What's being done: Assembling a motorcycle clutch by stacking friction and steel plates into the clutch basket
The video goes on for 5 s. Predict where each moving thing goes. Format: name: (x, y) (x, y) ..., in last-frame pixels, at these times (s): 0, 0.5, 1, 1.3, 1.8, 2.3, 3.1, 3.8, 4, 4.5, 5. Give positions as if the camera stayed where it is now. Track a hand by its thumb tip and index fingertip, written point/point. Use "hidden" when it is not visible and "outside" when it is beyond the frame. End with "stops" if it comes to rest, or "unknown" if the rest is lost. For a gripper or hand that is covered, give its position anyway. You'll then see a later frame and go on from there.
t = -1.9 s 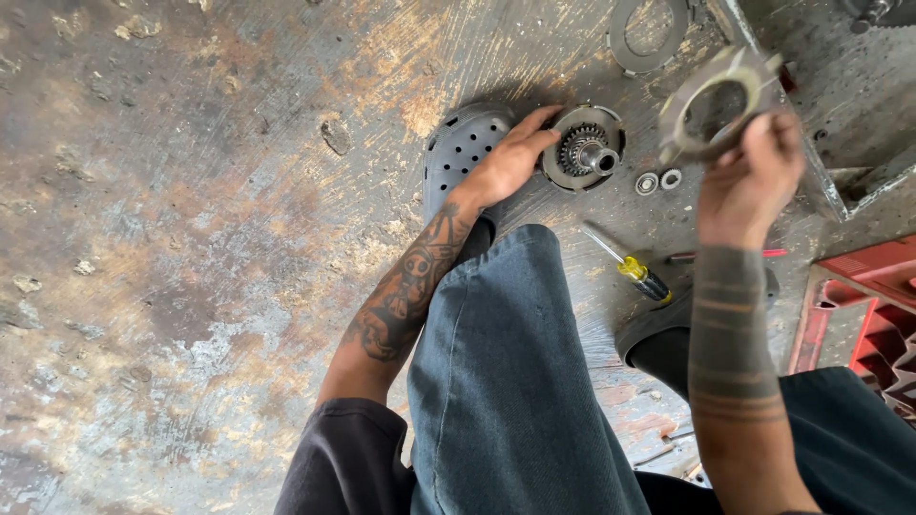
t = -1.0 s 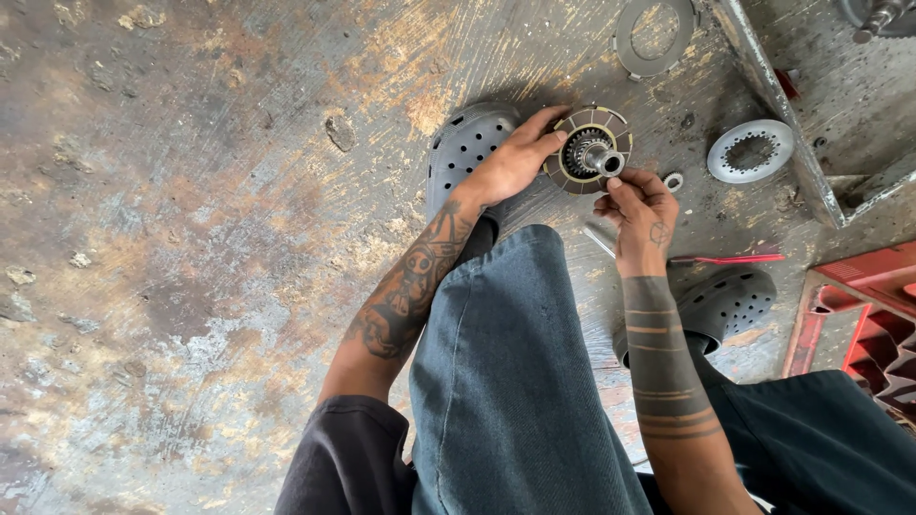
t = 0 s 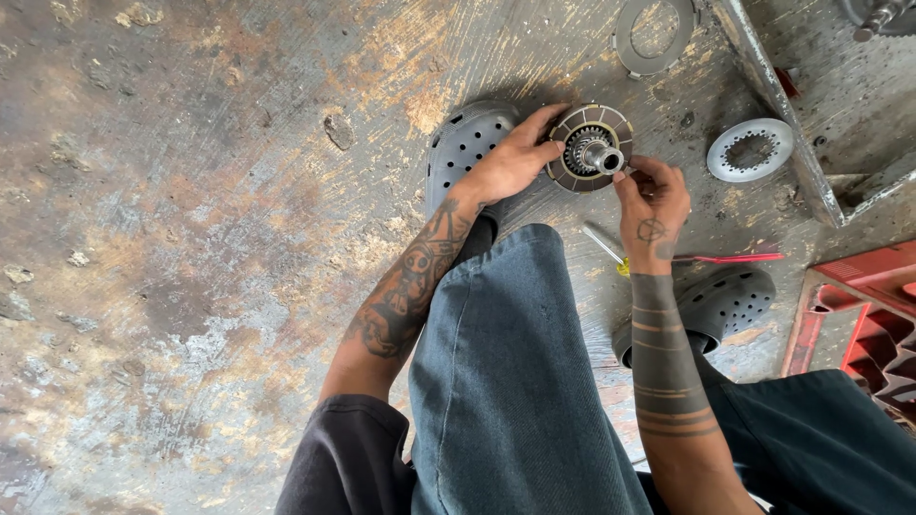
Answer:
perforated silver steel plate: (750, 150) (750, 150) (750, 150) (749, 151) (712, 146) (582, 150) (586, 150) (584, 149) (584, 151) (583, 150) (580, 144)
flat grey steel ring plate: (654, 30) (654, 30) (654, 30) (654, 30) (654, 30) (654, 30) (654, 30) (657, 34) (657, 35) (664, 39) (604, 167)
left hand: (561, 146)/(565, 107) (561, 155)/(565, 104) (553, 159)/(563, 108) (552, 160)/(562, 109) (556, 156)/(563, 109) (563, 135)/(567, 109) (563, 163)/(566, 106) (563, 154)/(564, 109) (564, 154)/(565, 109) (564, 152)/(564, 108) (556, 106)/(563, 103)
right hand: (622, 173)/(632, 162) (612, 168)/(633, 146) (767, 180)/(809, 175) (771, 166)/(778, 168) (733, 173)/(740, 158) (634, 169)/(645, 143) (652, 155)/(656, 117) (635, 83)/(648, 78) (635, 78)/(650, 60) (651, 75)/(654, 61) (573, 209)/(584, 193)

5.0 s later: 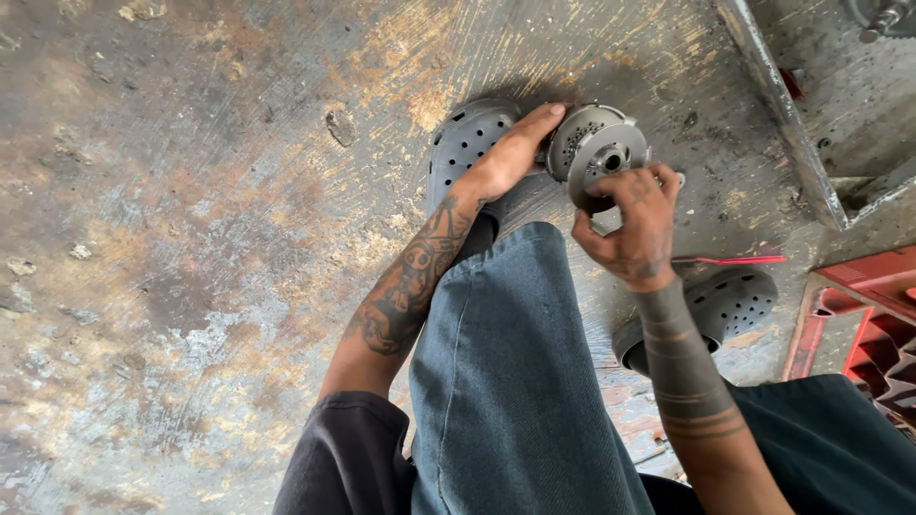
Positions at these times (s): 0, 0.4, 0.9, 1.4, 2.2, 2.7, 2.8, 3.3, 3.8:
flat grey steel ring plate: (610, 167) (588, 159) stops
small toothed metal washer: (678, 180) (678, 180) (678, 180) (678, 180) (678, 180) (678, 180) (678, 180) (666, 194) (665, 195)
left hand: (562, 105)/(569, 103) (572, 118)/(577, 107) (575, 142)/(572, 109) (570, 140)/(574, 109) (565, 150)/(570, 110) (562, 154)/(566, 107) (562, 156)/(566, 109) (559, 156)/(564, 110) (553, 161)/(564, 112)
right hand: (577, 210)/(589, 193) (572, 200)/(579, 185) (575, 197)/(574, 184) (623, 168)/(635, 143) (649, 163)/(658, 147) (684, 213)/(706, 199) (676, 215)/(702, 199) (655, 202)/(676, 188) (722, 240)/(745, 225)

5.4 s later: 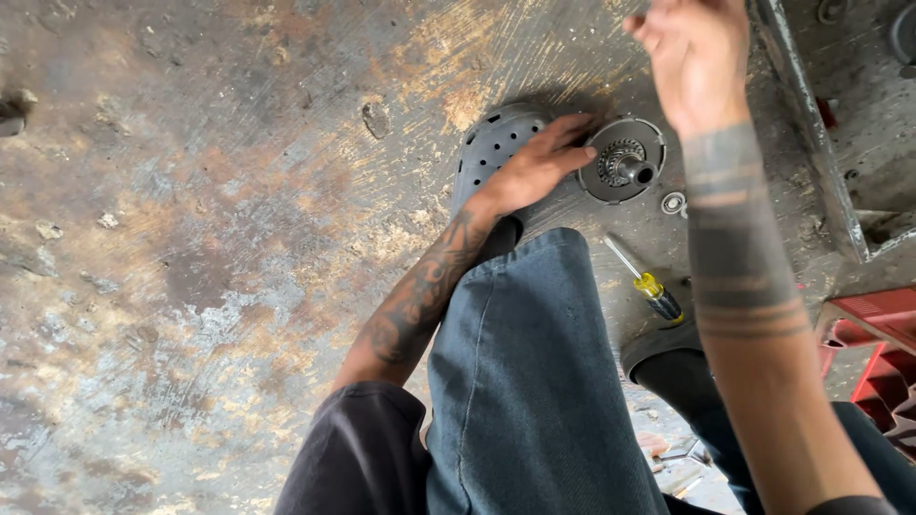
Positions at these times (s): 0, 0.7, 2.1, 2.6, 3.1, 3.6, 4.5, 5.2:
clutch basket with geared shaft: (620, 160) (627, 155) (631, 155) (634, 158) (632, 158) (631, 161) (624, 162) (619, 181)
flat grey steel ring plate: (620, 160) (627, 155) (631, 157) (633, 159) (632, 159) (631, 163) (624, 163) (621, 183)
thin wire snap ring: hidden (660, 102) (646, 160) (636, 157) (632, 156) (631, 160) (625, 162) (620, 183)
left hand: (589, 153)/(588, 114) (592, 149)/(595, 108) (589, 169)/(591, 121) (589, 162)/(586, 123) (586, 162)/(587, 127) (587, 159)/(586, 132) (586, 154)/(589, 128) (613, 145)/(638, 137)

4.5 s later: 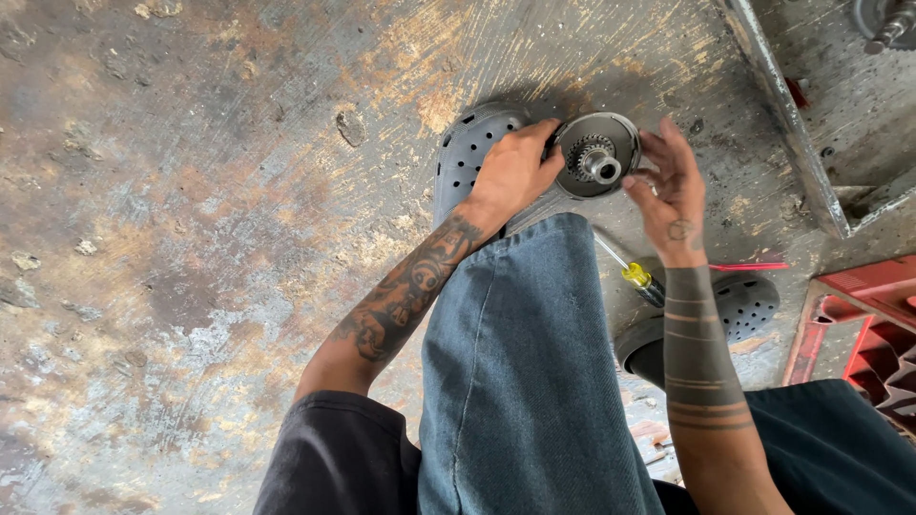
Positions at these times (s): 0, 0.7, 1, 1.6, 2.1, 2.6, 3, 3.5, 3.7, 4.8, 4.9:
clutch basket with geared shaft: (595, 154) (594, 174) (606, 167) (610, 163) (601, 162) (599, 163) (588, 167) (579, 165) (576, 166) (590, 170) (592, 170)
flat grey steel ring plate: (595, 156) (595, 176) (606, 167) (610, 163) (601, 162) (599, 163) (588, 167) (579, 165) (576, 166) (590, 170) (592, 170)
thin wire snap ring: (597, 154) (595, 176) (607, 168) (611, 163) (600, 162) (599, 164) (588, 168) (579, 166) (576, 166) (590, 171) (592, 171)
left hand: (557, 150)/(558, 124) (583, 138)/(608, 129) (597, 131)/(615, 114) (598, 134)/(618, 106) (593, 206)/(615, 107) (594, 208)/(612, 111) (577, 212)/(610, 116) (577, 207)/(610, 114) (574, 207)/(606, 116) (572, 215)/(600, 115) (572, 216)/(604, 117)
right hand: (623, 177)/(659, 123) (629, 197)/(630, 170) (644, 184)/(635, 170) (646, 183)/(636, 161) (626, 189)/(617, 161) (618, 196)/(611, 168) (610, 194)/(598, 171) (607, 182)/(585, 170) (605, 181)/(585, 170) (636, 177)/(637, 147) (638, 176)/(644, 143)

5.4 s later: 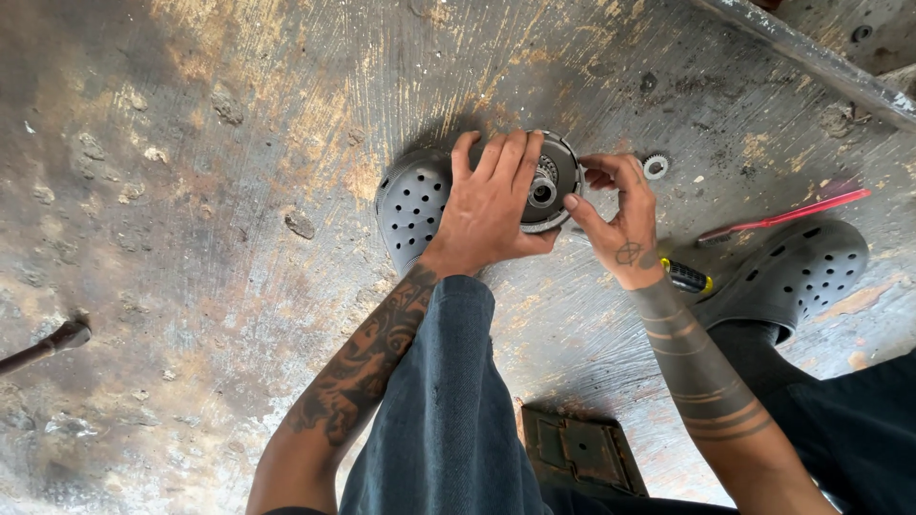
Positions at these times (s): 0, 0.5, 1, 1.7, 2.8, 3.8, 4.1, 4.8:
clutch basket with geared shaft: (538, 180) (538, 177) (539, 177) (538, 176) (540, 175) (575, 164) (577, 162) (537, 189)
flat grey steel ring plate: (538, 180) (538, 177) (539, 177) (538, 176) (540, 175) (579, 165) (581, 163) (537, 191)
thin wire snap ring: (540, 180) (539, 177) (540, 177) (539, 176) (541, 175) (571, 183) (573, 187) (527, 212)
left hand: (542, 225)/(536, 131) (545, 220)/(542, 131) (554, 229)/(540, 132) (541, 234)/(525, 121) (536, 230)/(532, 123) (581, 206)/(568, 144) (578, 160)/(565, 123) (514, 188)/(519, 137)
right hand: (565, 191)/(582, 153) (566, 184)/(580, 152) (571, 182)/(586, 157) (574, 189)/(591, 163) (578, 189)/(590, 178) (598, 172)/(607, 161) (597, 175)/(605, 164) (565, 202)/(571, 188)

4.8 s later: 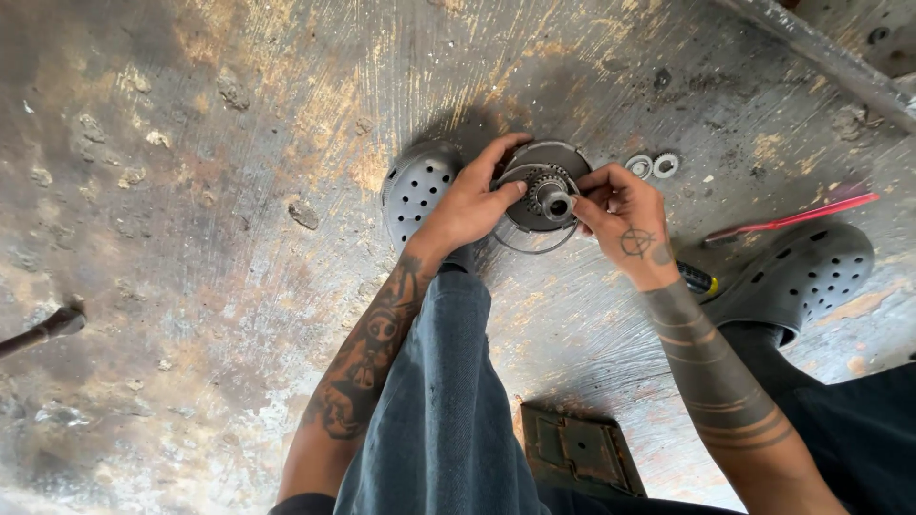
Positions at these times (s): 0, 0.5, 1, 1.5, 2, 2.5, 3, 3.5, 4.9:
thin wire snap ring: (534, 209) (545, 200) (565, 193) (560, 191) (560, 188) (559, 191) (558, 192) (558, 191) (551, 188)
left hand: (522, 185)/(528, 133) (534, 183)/(533, 131) (520, 168)/(535, 135) (522, 167)/(535, 137) (524, 169)/(536, 138) (528, 174)/(537, 143) (523, 169)/(532, 138) (532, 156)/(542, 132) (524, 155)/(530, 132)
right hand: (572, 200)/(579, 185) (582, 193)/(590, 179) (604, 170)/(610, 158) (603, 172)/(613, 163) (600, 166)/(611, 160) (591, 161)/(598, 156) (588, 162)/(596, 156) (588, 164)/(601, 160) (592, 173)/(583, 156)

